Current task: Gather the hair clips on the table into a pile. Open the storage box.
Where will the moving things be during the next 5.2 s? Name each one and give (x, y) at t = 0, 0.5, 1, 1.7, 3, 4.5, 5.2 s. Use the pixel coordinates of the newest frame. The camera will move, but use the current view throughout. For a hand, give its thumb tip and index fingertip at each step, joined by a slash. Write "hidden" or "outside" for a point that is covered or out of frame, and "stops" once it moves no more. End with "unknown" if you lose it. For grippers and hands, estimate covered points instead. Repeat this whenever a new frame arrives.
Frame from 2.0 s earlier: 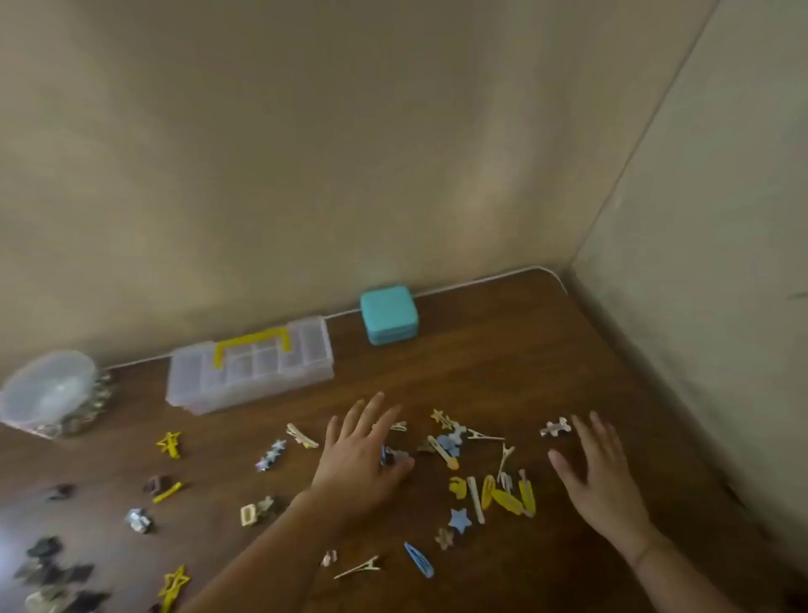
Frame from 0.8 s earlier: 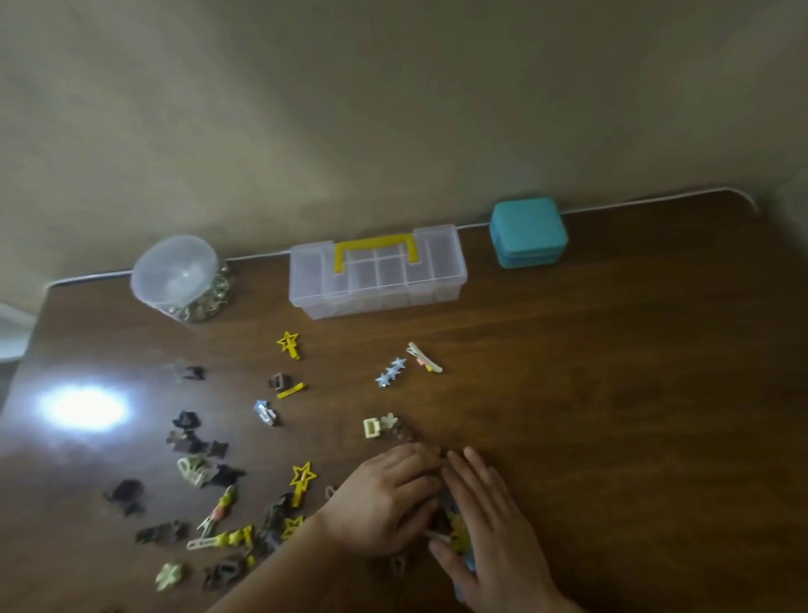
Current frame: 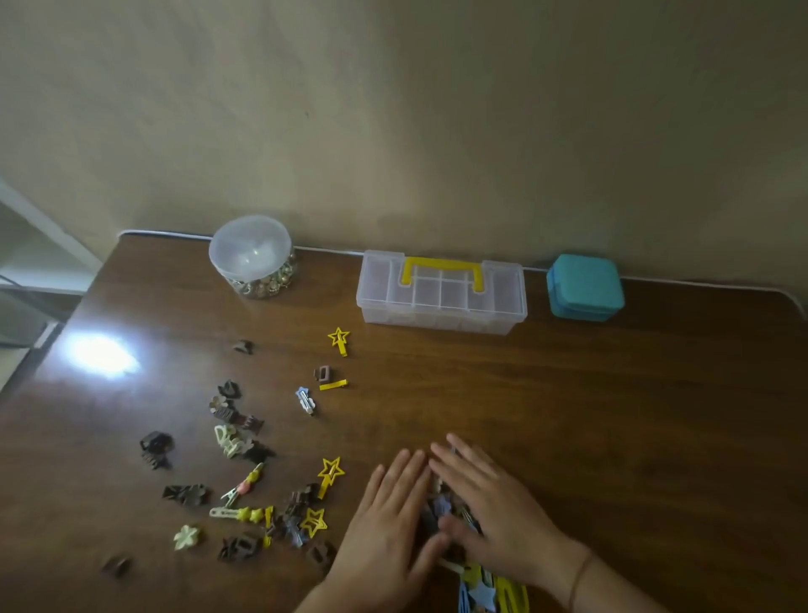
pile of assorted hair clips: (461, 537) (444, 536) (444, 536) (409, 540) (426, 547) (425, 576) (423, 582)
left hand: (447, 531)/(434, 468) (252, 414)/(231, 380) (228, 403)/(228, 350) (345, 522)/(340, 442) (357, 552)/(338, 477) (399, 477)/(388, 423) (389, 297)/(403, 321)
right hand: (431, 513)/(422, 452) (295, 416)/(296, 368) (286, 444)/(264, 407) (320, 443)/(313, 420) (481, 529)/(493, 469) (436, 496)/(437, 436) (495, 307)/(491, 320)

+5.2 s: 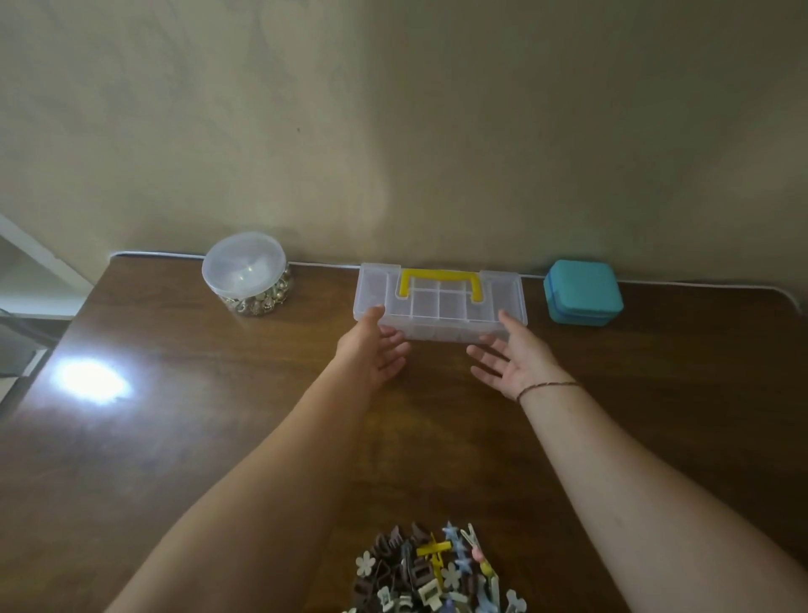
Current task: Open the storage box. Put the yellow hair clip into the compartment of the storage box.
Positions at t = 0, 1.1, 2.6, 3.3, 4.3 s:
clear storage box with yellow handle: (439, 302) (431, 430) (420, 433) (406, 490) (406, 490)
white clip with pink and yellow beads: (477, 551) (477, 551) (324, 487) (333, 504) (333, 504)
light blue triple-star clip: (456, 543) (456, 543) hidden (436, 538) (319, 531)
left hand: (386, 308)/(401, 332) (352, 440)/(376, 476) (318, 450)/(331, 420) (311, 472)/(327, 460) (317, 461)/(332, 453)
right hand: (494, 313)/(491, 327) (550, 450)/(522, 438) (310, 463)/(313, 466) (425, 551)/(438, 534) (383, 585)/(376, 582)

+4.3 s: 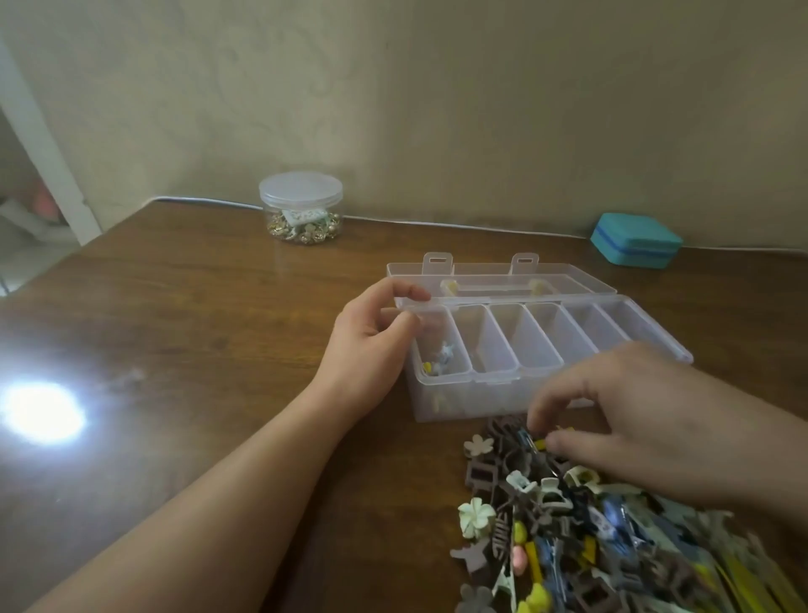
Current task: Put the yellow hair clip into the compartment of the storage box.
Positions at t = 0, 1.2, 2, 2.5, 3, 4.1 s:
yellow star hair clip: hidden (574, 449) (574, 449) (562, 438) (442, 338) (443, 365)
left hand: (407, 321)/(431, 302) (412, 320)/(432, 300) (408, 324)/(433, 305) (410, 322)/(431, 302) (417, 318)/(431, 302) (423, 318)/(436, 302)
right hand: (528, 437)/(517, 436) (482, 308)/(471, 302) (566, 409)/(567, 413) (555, 437)/(521, 394) (449, 322)/(444, 278) (461, 333)/(474, 321)

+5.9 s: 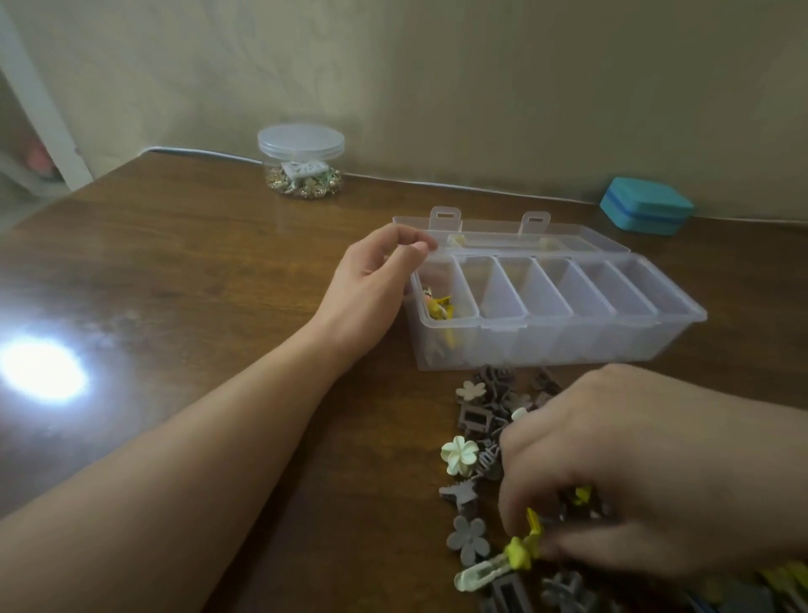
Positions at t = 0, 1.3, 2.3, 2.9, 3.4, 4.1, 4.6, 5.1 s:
yellow bar hair clip: (538, 502) (538, 502) hidden (492, 263) hidden hidden hidden hidden
translucent blue star clip: hidden hidden hidden (512, 500) (512, 500) (514, 362) (515, 272) hidden

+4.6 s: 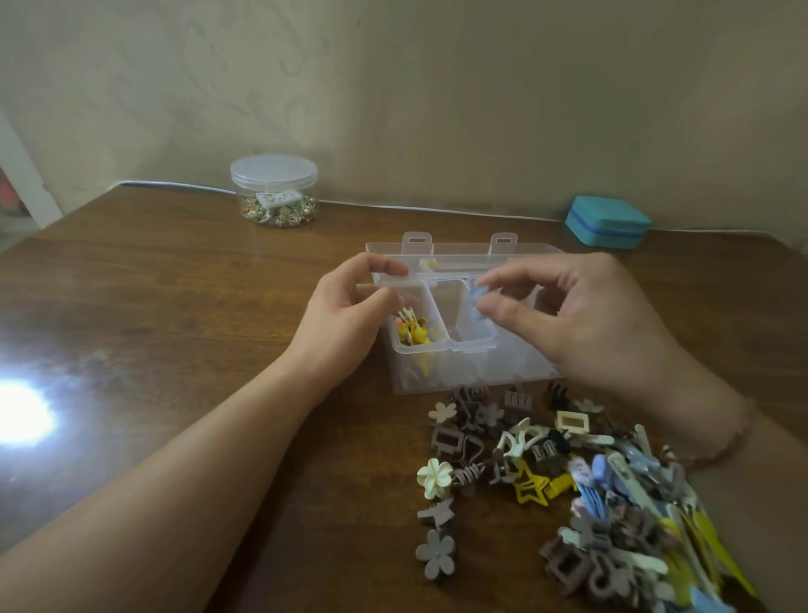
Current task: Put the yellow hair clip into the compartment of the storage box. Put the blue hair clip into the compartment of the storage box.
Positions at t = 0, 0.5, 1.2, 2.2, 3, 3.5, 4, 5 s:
yellow star hair clip: (534, 484) (544, 485) (493, 292) (459, 331) stops
blue snap hair clip: hidden hidden hidden hidden hidden hidden outside (651, 557)
right hand: (475, 305)/(466, 292) (541, 506)/(500, 458) (499, 275)/(502, 273) (565, 471)/(531, 424) (538, 470)/(540, 451) (538, 484)/(520, 445) (451, 327)/(450, 304) (681, 577)/(672, 576)

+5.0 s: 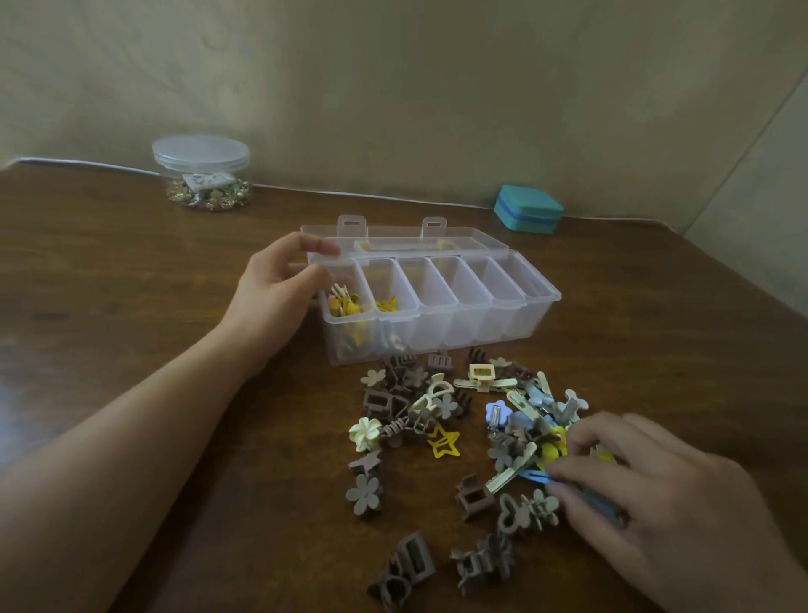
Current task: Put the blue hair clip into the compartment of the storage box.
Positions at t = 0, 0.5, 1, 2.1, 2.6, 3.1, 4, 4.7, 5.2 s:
blue snap hair clip: (540, 478) (433, 300) hidden hidden hidden hidden hidden hidden hidden
blue flower hair clip: (497, 413) (497, 413) (497, 413) (497, 413) (489, 407) (445, 364) (383, 303) hidden hidden
right hand: (558, 487)/(555, 490) (436, 283)/(446, 307) (486, 438)/(478, 431) (493, 356)/(483, 351) (456, 410)/(434, 388) (401, 258)/(386, 239) (472, 384)/(450, 353) (395, 260)/(403, 255) (487, 378)/(486, 356)

